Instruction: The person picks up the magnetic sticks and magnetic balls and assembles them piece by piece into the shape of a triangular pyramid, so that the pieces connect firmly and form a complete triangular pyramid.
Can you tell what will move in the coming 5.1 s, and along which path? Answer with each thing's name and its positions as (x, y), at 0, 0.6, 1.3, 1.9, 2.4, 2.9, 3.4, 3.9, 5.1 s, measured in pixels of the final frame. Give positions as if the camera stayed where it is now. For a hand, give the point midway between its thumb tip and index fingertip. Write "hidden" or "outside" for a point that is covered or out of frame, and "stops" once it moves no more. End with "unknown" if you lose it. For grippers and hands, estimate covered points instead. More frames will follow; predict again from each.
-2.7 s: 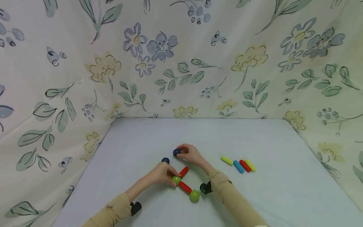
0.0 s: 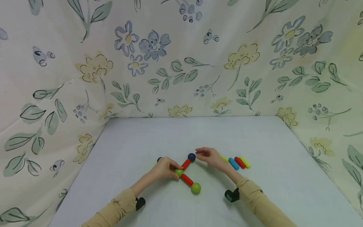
yellow magnetic stick: (224, 158) (224, 158) (222, 158) (222, 157) (221, 156) (220, 154) (218, 155) (216, 156) (204, 162)
right hand: (196, 155) (211, 149) (221, 155) (220, 158) (219, 155) (219, 154) (217, 156) (215, 157) (202, 163)

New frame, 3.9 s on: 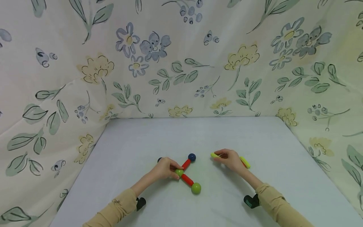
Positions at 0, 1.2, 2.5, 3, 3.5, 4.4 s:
green magnetic ball: (179, 173) (179, 173) (180, 173) (187, 175) (187, 175) (189, 178)
green magnetic ball: (196, 189) (196, 189) (199, 185) (209, 177) (209, 177) (210, 172)
red magnetic stick: (188, 180) (188, 180) (189, 178) (197, 175) stops
yellow magnetic stick: (216, 156) (204, 162) (197, 162) (196, 156) stops
left hand: (180, 176) (180, 176) (182, 176) (190, 176) (185, 161) (188, 158)
right hand: (215, 157) (202, 163) (204, 165) (206, 168) (209, 174) (210, 173)

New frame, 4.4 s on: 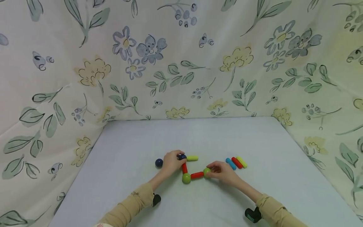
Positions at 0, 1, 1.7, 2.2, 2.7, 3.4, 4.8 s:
dark blue magnetic ball: (182, 158) (185, 163) (184, 163) (184, 163) (184, 165) stops
green magnetic ball: (187, 178) (196, 182) (199, 180) (204, 167) stops
green magnetic ball: (207, 172) (204, 162) (203, 160) (196, 151) (194, 151) stops
red magnetic stick: (184, 168) (190, 172) (191, 172) (195, 166) stops
red magnetic stick: (197, 175) (201, 172) (202, 170) (200, 158) stops
left hand: (185, 158) (186, 163) (186, 164) (186, 165) (185, 167) (184, 169) (183, 170)
right hand: (207, 173) (206, 163) (206, 161) (203, 167) (203, 167) (203, 169) (240, 160)

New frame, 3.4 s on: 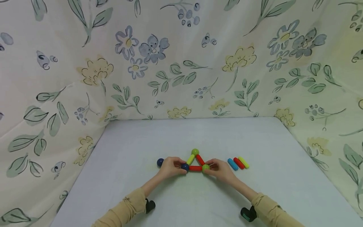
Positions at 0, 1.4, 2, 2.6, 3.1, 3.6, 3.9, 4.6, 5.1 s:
yellow magnetic stick: (244, 163) (244, 163) (244, 162) (242, 157) (239, 154) (232, 152) (226, 151) (214, 150) (207, 147)
right hand: (205, 169) (242, 160) (242, 160) (242, 155) (240, 153) (232, 150) (227, 149) (215, 149) (208, 147)

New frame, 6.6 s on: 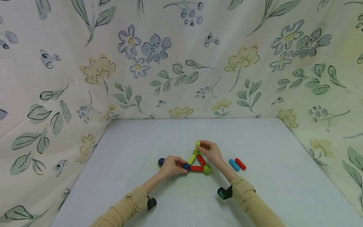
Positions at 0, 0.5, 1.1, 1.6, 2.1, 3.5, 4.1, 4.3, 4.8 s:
right hand: (198, 145) (198, 145) (200, 145) (207, 148) (221, 150) (240, 163) stops

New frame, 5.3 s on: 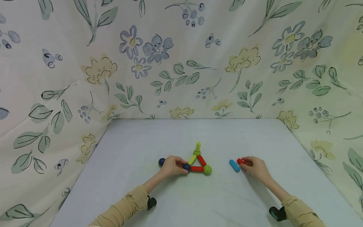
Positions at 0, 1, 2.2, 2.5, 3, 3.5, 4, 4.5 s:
dark blue magnetic ball: (187, 167) (187, 167) (187, 167) (187, 167) (187, 167) (187, 167) (187, 168) (192, 172)
red magnetic stick: (241, 162) (239, 158) (218, 158) (214, 159) (209, 163) (209, 163) (209, 163) (210, 156)
right hand: (243, 164) (239, 158) (218, 159) (214, 160) (208, 165) (209, 166) (208, 170) (211, 163)

